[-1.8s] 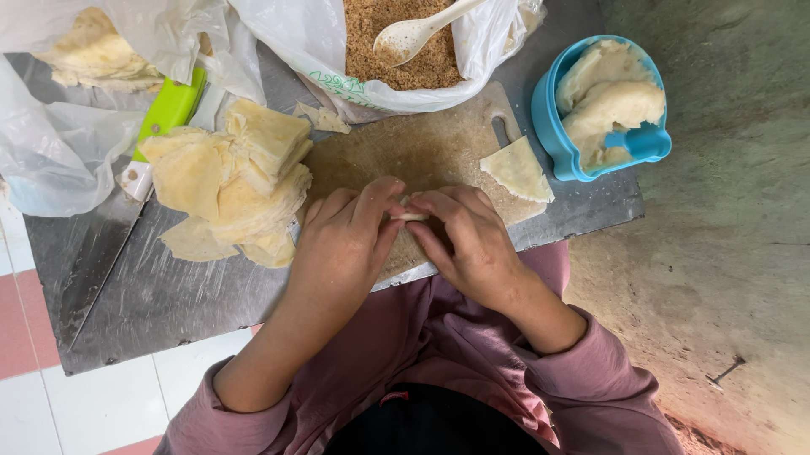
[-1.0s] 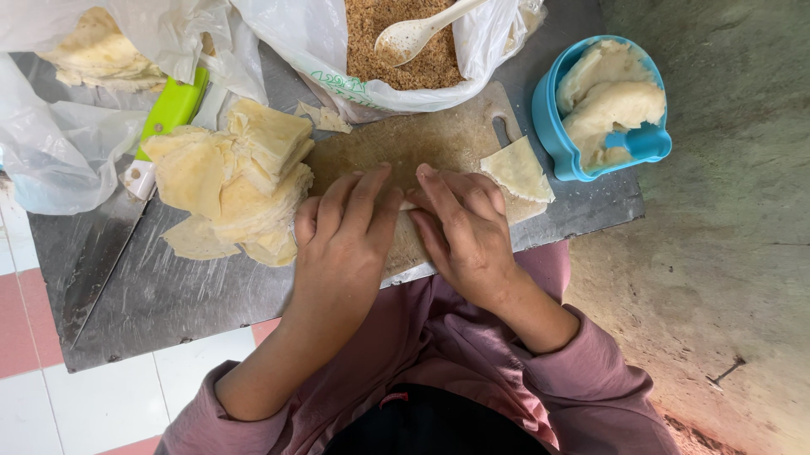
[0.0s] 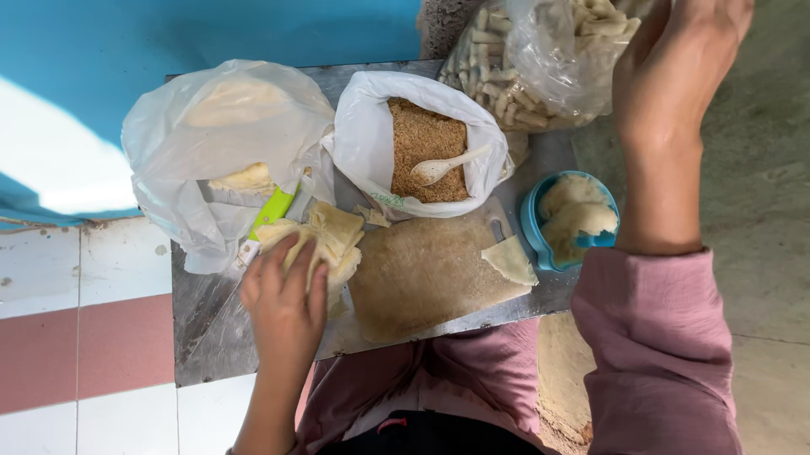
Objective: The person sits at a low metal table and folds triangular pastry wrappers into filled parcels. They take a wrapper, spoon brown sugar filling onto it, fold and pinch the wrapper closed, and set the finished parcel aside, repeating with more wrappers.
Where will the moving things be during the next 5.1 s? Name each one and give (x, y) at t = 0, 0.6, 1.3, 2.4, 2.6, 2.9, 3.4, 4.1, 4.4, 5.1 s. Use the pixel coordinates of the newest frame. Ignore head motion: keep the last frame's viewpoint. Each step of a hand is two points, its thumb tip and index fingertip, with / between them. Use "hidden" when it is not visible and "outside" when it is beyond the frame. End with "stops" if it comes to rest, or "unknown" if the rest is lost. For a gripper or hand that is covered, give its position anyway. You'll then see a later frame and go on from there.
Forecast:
pile of pastry wrappers: (316, 243) (309, 243) (318, 249) (304, 256) stops
triangular pastry wrapper: hidden hidden (386, 213) (454, 260) (450, 260) (436, 263) (465, 260) (436, 280) stops
triangular pastry wrapper: hidden hidden hidden hidden hidden hidden (405, 277) (369, 242) (353, 258) (353, 258)
left hand: (326, 270)/(310, 243) (340, 268)/(335, 241) (283, 224)/(277, 214) (441, 290)/(445, 275) (443, 290)/(441, 272) (425, 292)/(424, 279) (370, 277)/(369, 271) (362, 251)/(364, 235) (386, 265)/(401, 243) (414, 274)/(409, 260)
right hand: (646, 34)/outside (350, 214)/(343, 166) (411, 200)/(422, 163) (462, 283)/(479, 244) (464, 282)/(481, 237) (438, 288)/(460, 239) (497, 254)/(507, 223) (460, 308)/(452, 281) (545, 278)/(556, 251) (520, 286)/(530, 266)

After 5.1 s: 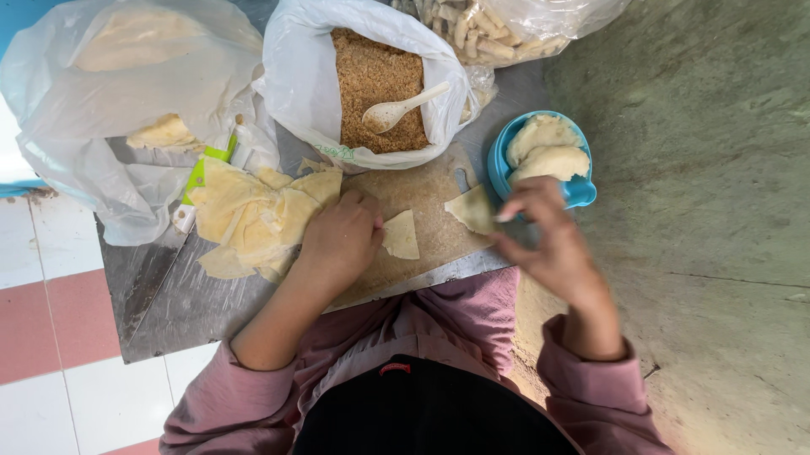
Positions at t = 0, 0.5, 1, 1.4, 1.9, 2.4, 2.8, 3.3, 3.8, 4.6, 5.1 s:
white plastic spoon: (400, 109) (400, 109) (400, 109) (400, 109) (400, 109) (406, 116) (418, 122) (422, 126) (434, 168) (398, 257) (391, 108)
triangular pastry wrapper: (400, 235) (411, 233) (408, 234) (410, 235) (411, 236) (412, 235) (412, 237) (396, 243) (389, 245) (381, 240) (389, 243)
left hand: (381, 229)/(375, 215) (394, 237)/(384, 222) (390, 238)/(380, 221) (389, 245)/(381, 235) (388, 247)/(380, 240) (399, 239)/(391, 237) (399, 245)/(390, 242) (372, 248)/(368, 240) (365, 251)/(359, 241) (356, 255)/(350, 241) (374, 249)/(374, 233)
right hand: (491, 237)/(500, 216) (453, 241)/(422, 213) (442, 237)/(418, 204) (472, 237)/(456, 214) (501, 216)/(513, 205) (442, 119)/(439, 113) (437, 111)/(438, 109) (444, 113)/(445, 115) (467, 159)/(461, 158) (423, 290)/(415, 274) (415, 112)/(405, 84)

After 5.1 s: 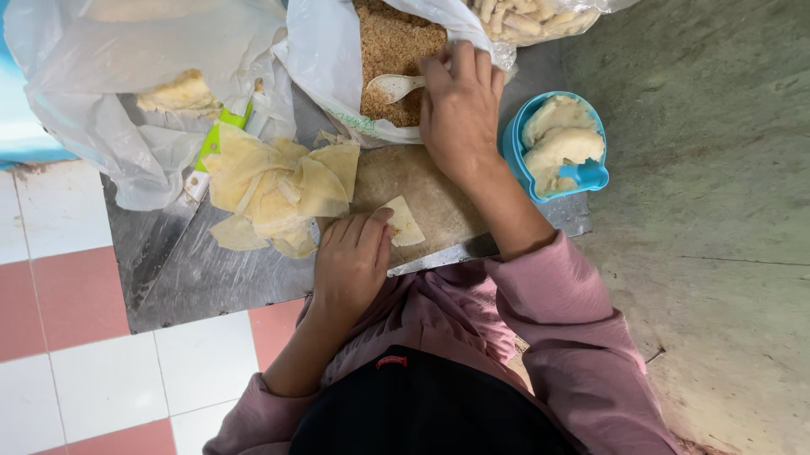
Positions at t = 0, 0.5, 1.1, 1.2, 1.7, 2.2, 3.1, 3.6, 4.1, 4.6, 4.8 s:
left hand: (386, 228)/(386, 212) (389, 239)/(383, 224) (388, 242)/(389, 231) (389, 243)/(390, 231) (389, 243)/(393, 230) (369, 253)/(383, 233) (379, 242)/(381, 233) (388, 226)/(381, 223) (382, 235)/(384, 226) (389, 226)/(380, 219) (387, 229)/(380, 213)
right hand: (435, 88)/(426, 59) (420, 246)/(430, 240) (420, 246)/(423, 230) (421, 239)/(418, 227) (410, 246)/(406, 231) (403, 251)/(400, 237) (398, 238)/(406, 232) (397, 238)/(400, 225) stops

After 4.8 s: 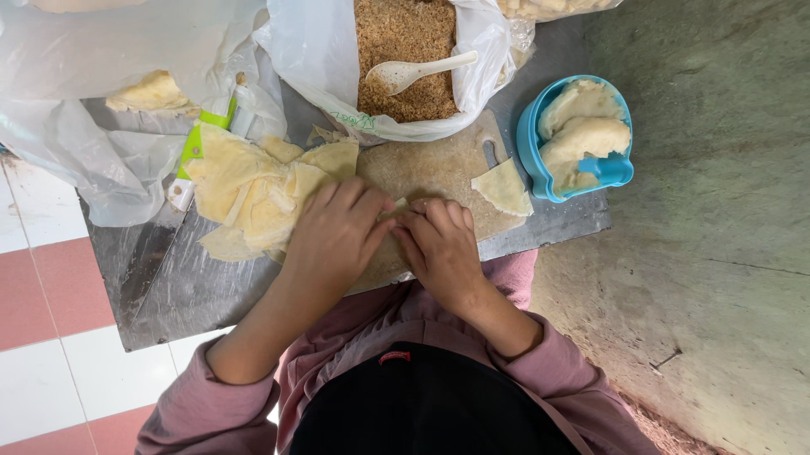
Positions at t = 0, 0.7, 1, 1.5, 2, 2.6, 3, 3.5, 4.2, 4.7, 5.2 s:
triangular pastry wrapper: (308, 178) (308, 178) (308, 178) (308, 178) (306, 198) (325, 194) (454, 226) (432, 226) (409, 229) stops
left hand: (390, 226)/(383, 209) (376, 230)/(386, 210) (379, 224)/(387, 200) (307, 191)/(301, 159) (297, 202)/(282, 165) (348, 219)/(325, 181) (438, 216)/(440, 207) (400, 215)/(398, 190) (389, 226)/(376, 193) (387, 228)/(376, 219) (396, 230)/(386, 228)
right hand: (397, 233)/(399, 217) (401, 225)/(402, 204) (406, 220)/(407, 195) (406, 203)/(404, 183) unknown

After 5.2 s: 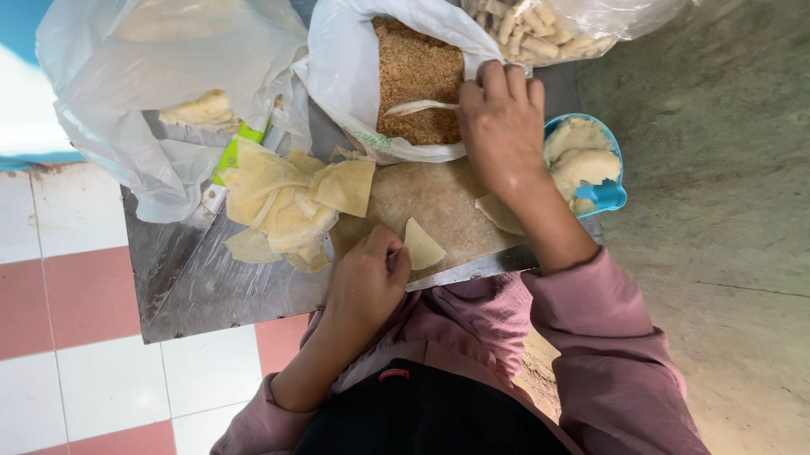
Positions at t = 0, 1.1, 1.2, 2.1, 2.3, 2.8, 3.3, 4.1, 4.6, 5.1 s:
white plastic spoon: (428, 105) (468, 114) (468, 114) (428, 244) (428, 250) (444, 98) (439, 122) stops
triangular pastry wrapper: (421, 246) (416, 234) (415, 234) (413, 231) (415, 229) (416, 232) (415, 235) (411, 230) stops
left hand: (405, 247)/(396, 245) (393, 245)/(391, 236) (393, 245)/(390, 235) (388, 248)/(385, 240) (392, 247)/(389, 240) (399, 247)/(398, 240) (403, 251)/(400, 245) (407, 252)/(408, 243) (397, 267)/(403, 245) (405, 241)/(398, 236)
right hand: (465, 105)/(470, 95) (507, 110)/(501, 107) (506, 110)/(500, 107) (463, 273)/(456, 261) (461, 280)/(453, 270) (472, 115)/(470, 73) (437, 242)/(443, 237) (424, 250)/(421, 236) (421, 246)/(424, 239) (417, 244)/(423, 237)

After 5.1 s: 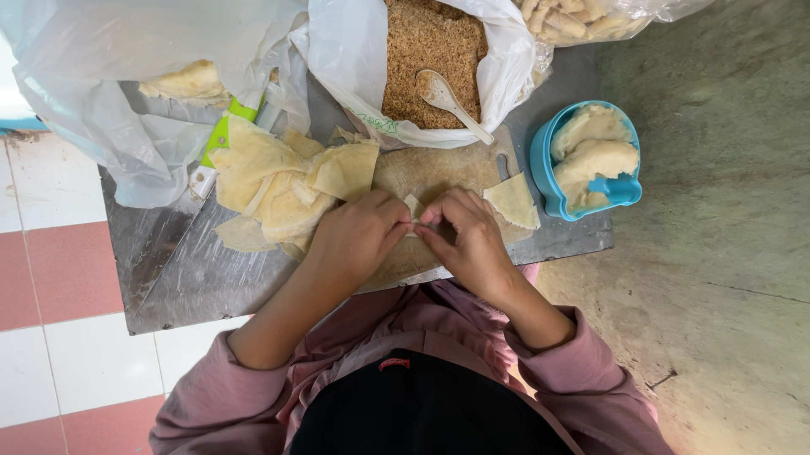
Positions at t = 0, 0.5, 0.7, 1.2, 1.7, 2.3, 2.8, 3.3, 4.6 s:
triangular pastry wrapper: (347, 169) (347, 169) (347, 169) (347, 169) (347, 169) (361, 165) (376, 182) (384, 173) (398, 206)
left hand: (407, 229)/(400, 223) (403, 228)/(396, 225) (403, 221)/(393, 219) (387, 239)/(395, 206) (390, 207)/(387, 164) (351, 173)/(342, 144) (348, 202)/(361, 176) (375, 220)/(369, 180) (221, 158)/(210, 128)
right hand: (420, 232)/(426, 225) (420, 228)/(422, 220) (421, 223)/(425, 214) (428, 235)/(417, 205) (434, 214)/(423, 176) (497, 159)/(498, 143) (416, 194)/(424, 176) (388, 214)/(391, 199) (431, 238)/(416, 229)

